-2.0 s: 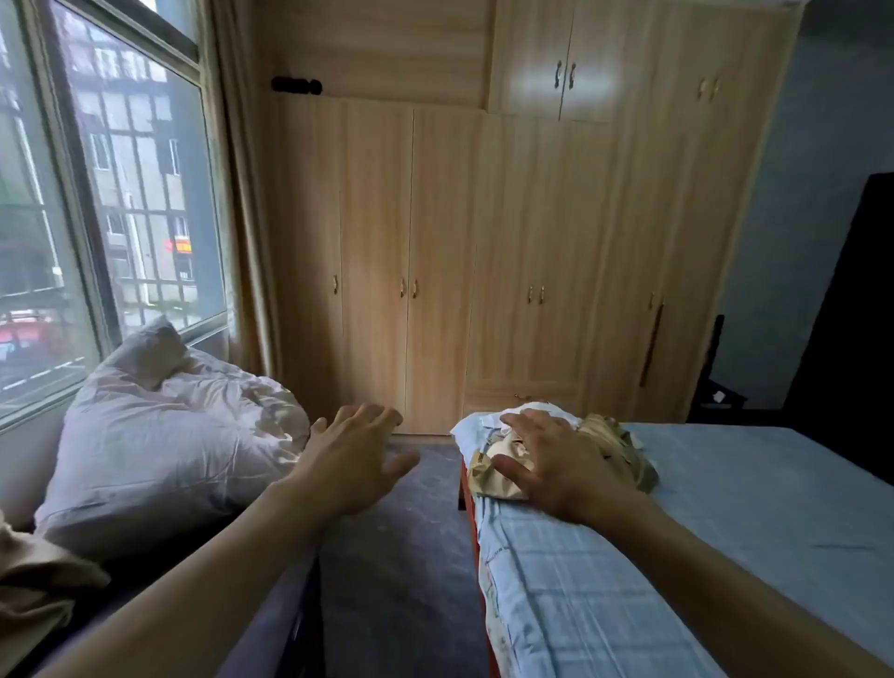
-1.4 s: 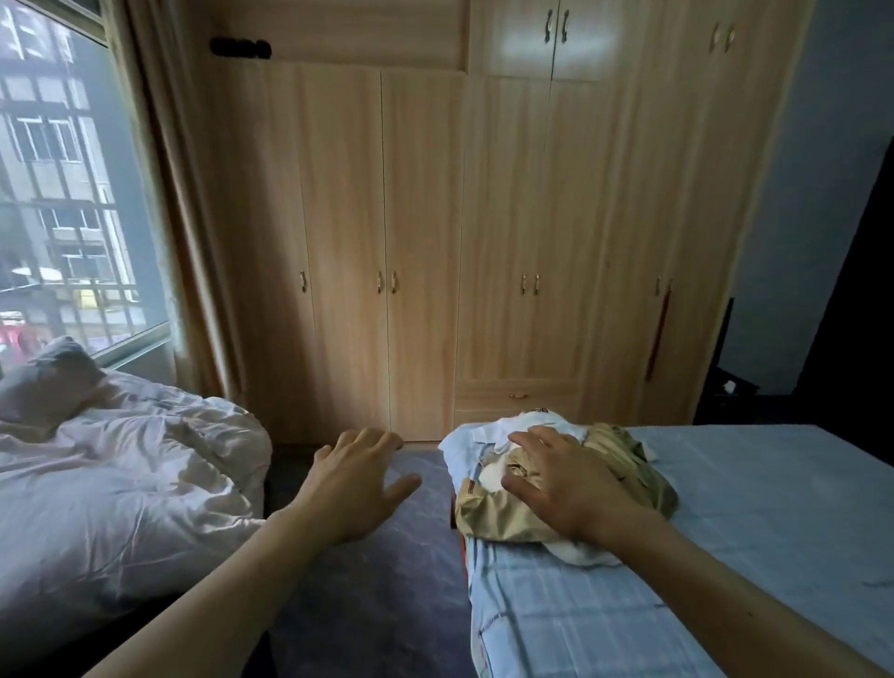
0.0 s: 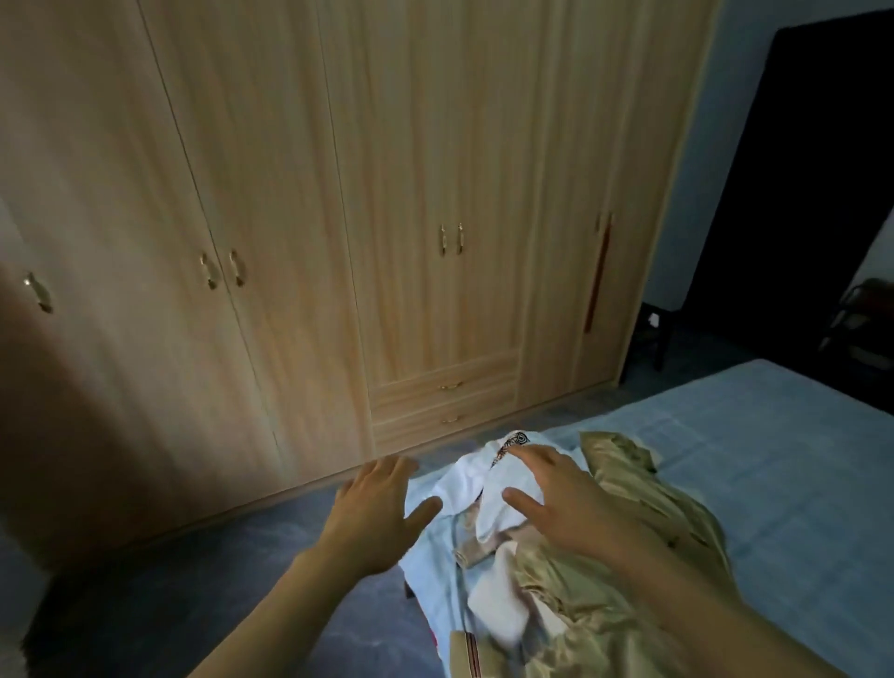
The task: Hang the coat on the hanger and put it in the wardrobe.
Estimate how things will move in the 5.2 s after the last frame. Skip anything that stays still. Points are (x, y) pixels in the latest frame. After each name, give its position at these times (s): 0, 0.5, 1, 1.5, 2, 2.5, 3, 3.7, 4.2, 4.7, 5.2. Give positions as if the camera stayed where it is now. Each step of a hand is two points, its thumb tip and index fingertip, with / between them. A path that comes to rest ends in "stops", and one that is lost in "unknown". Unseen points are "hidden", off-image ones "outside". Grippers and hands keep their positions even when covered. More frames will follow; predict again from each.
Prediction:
khaki coat on pink hanger: (629, 573) (629, 573) (629, 573) (629, 573) (629, 573) (629, 573) (645, 570) (652, 573) (657, 569) (689, 522) (695, 373)
left hand: (439, 496)/(418, 463) (462, 439)/(467, 412) (588, 463)/(593, 438) (674, 490)/(690, 465) (682, 501)/(701, 497) (726, 530)/(739, 533) (729, 574)/(737, 586) (711, 570)/(718, 579) (719, 568)/(730, 573) (749, 505)/(759, 504) (817, 367)/(820, 361)
right hand: (505, 488)/(509, 445) (522, 455)/(544, 424) (659, 488)/(691, 470) (740, 557)/(783, 565) (722, 558)/(768, 576) (746, 593)/(771, 614) (724, 634)/(728, 650) (716, 614)/(725, 622) (735, 615)/(739, 621) (767, 567)/(780, 563) (869, 446)/(887, 430)

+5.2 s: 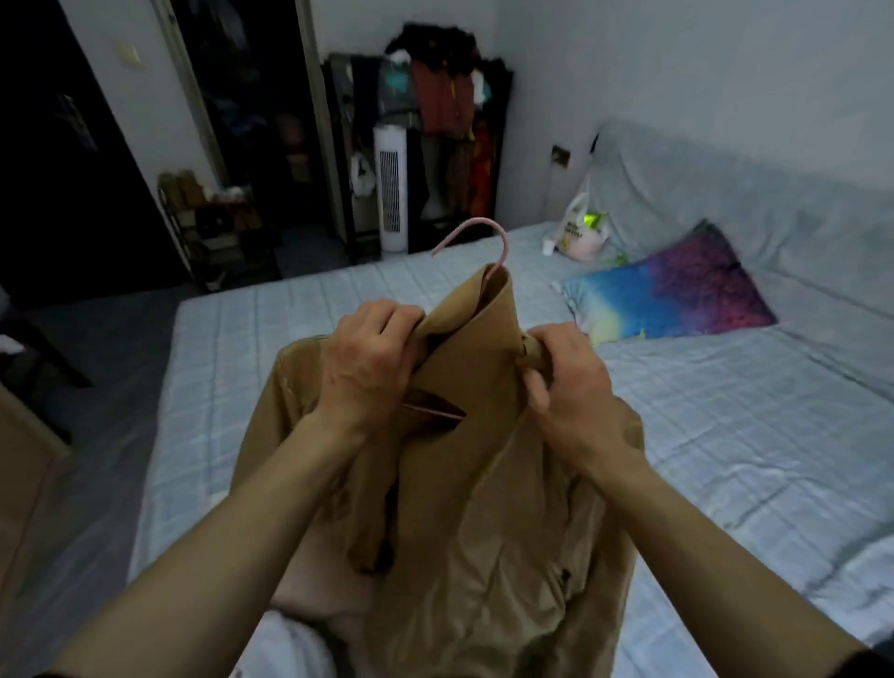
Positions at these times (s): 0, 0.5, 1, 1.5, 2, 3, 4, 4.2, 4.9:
khaki coat on pink hanger: (454, 503) (534, 483) (691, 579) outside hidden hidden hidden hidden hidden
left hand: (419, 329)/(413, 320) (432, 250)/(430, 230) (528, 376)/(601, 293) unknown
right hand: (528, 369)/(526, 347) (638, 272)/(641, 234) (782, 271)/(797, 234) unknown

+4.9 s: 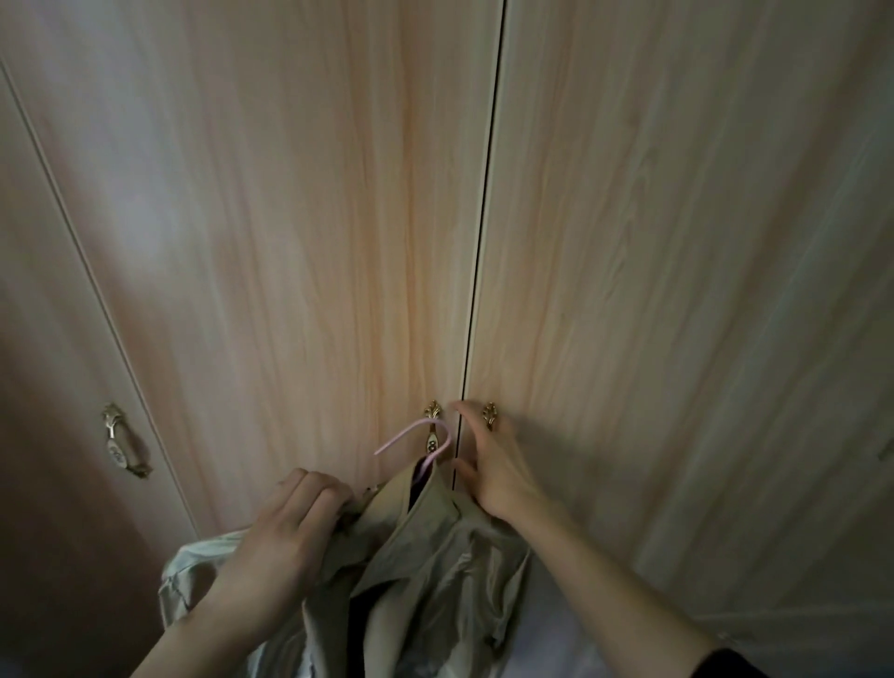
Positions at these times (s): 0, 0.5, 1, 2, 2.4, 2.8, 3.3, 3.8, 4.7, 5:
khaki coat on pink hanger: (377, 601) outside outside outside outside outside outside outside (584, 495) (599, 511)
wooden wardrobe door: (615, 350) (644, 387) (769, 448) outside outside outside stops
wooden wardrobe door: (286, 343) (286, 343) (286, 343) (286, 343) (286, 343) (286, 343) (286, 343) (286, 343) (279, 230) (290, 242)
left hand: (343, 515)/(353, 506) (332, 596)/(347, 568) outside/(463, 640) outside outside outside outside (588, 534)/(592, 501) (467, 334)/(481, 300) (469, 344)/(473, 314)
right hand: (456, 456)/(453, 402) (503, 536)/(488, 479) outside/(650, 631) outside outside outside outside (757, 552)/(769, 544) (645, 422)/(658, 417) (642, 424)/(654, 420)

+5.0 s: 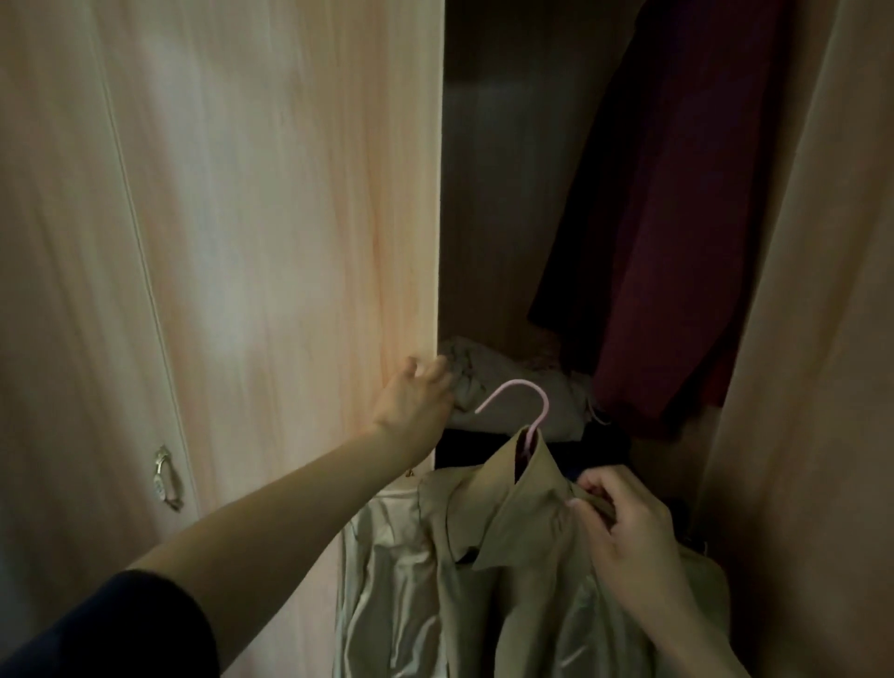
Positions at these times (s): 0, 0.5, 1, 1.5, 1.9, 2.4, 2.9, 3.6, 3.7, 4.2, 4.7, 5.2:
khaki coat on pink hanger: (517, 587) outside outside outside outside outside outside outside outside outside outside (208, 516)
wooden wardrobe door: (293, 328) (136, 382) hidden outside outside outside hidden hidden hidden hidden hidden hidden
left hand: (432, 416)/(442, 390) (381, 490)/(400, 450) outside/(165, 597) outside outside outside outside outside outside outside outside (117, 366)/(127, 351)
right hand: (573, 504)/(576, 500) (549, 559)/(551, 552) outside outside outside (92, 675)/outside (269, 604)/(282, 598) outside outside outside/(172, 636) (231, 583)/(234, 566) (374, 371)/(369, 363)

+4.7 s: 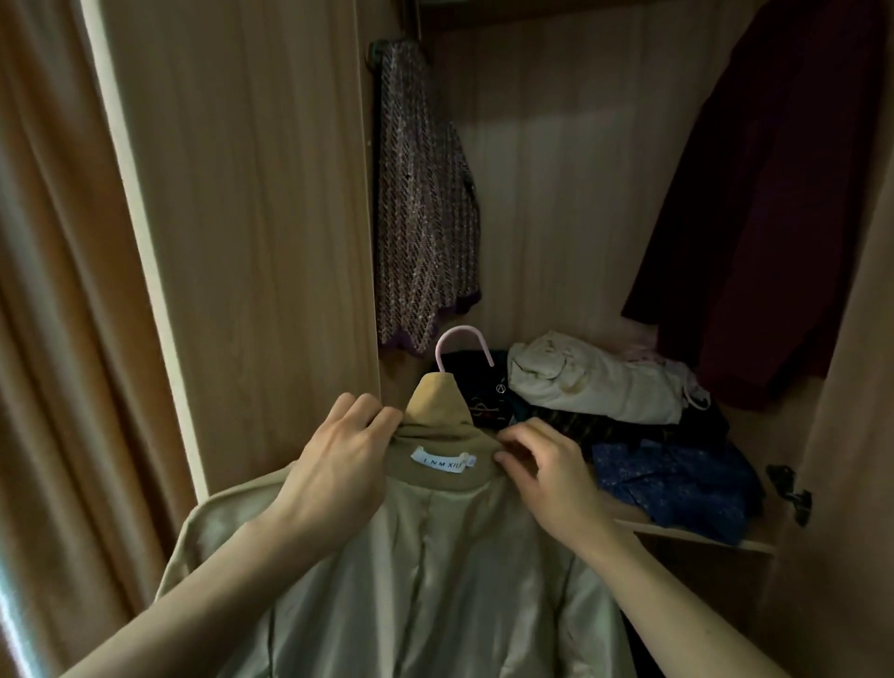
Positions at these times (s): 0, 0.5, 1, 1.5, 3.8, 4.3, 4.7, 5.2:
khaki coat on pink hanger: (419, 559) (508, 399) (524, 276) (495, 185) (420, 168) (433, 221) stops
left hand: (372, 445)/(392, 437) (462, 314)/(464, 307) (484, 196)/(481, 189) (455, 118)/(456, 109) (415, 147)/(406, 117) (456, 217)/(445, 191) (454, 233)/(439, 218) (490, 268)/(483, 242)
right hand: (496, 452)/(496, 442) (570, 329)/(569, 323) (571, 209)/(575, 206) (534, 122)/(538, 123) (432, 154)/(441, 129) (449, 202)/(450, 183) (459, 243)/(462, 220) (508, 256)/(515, 234)

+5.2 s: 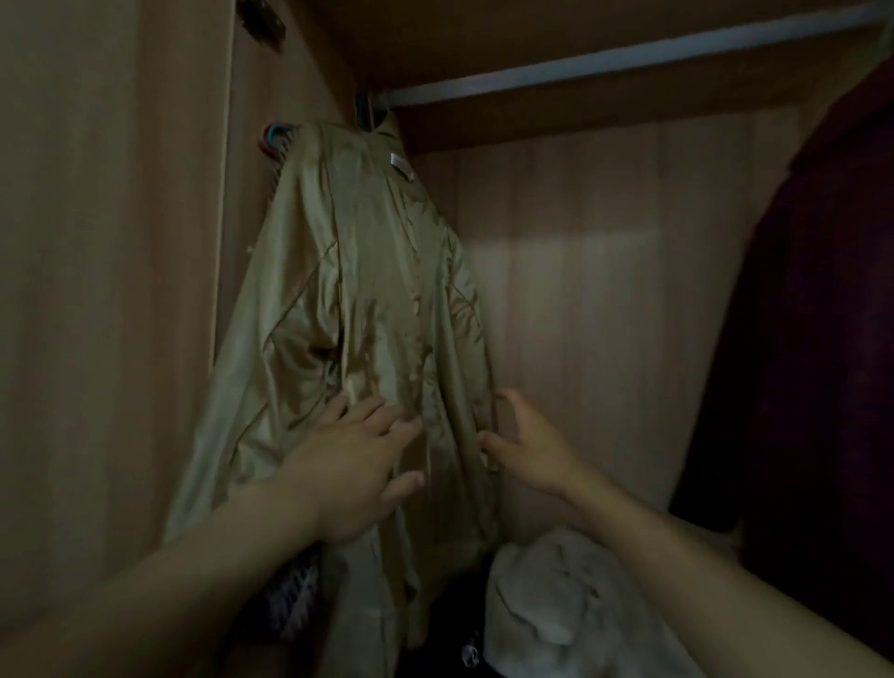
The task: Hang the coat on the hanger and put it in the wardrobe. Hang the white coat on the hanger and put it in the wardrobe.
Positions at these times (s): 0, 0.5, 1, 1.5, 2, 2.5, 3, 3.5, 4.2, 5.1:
left hand: (427, 469)/(424, 411) (450, 577)/(431, 501) outside unknown
right hand: (474, 434)/(491, 393) (592, 594)/(600, 473) outside unknown

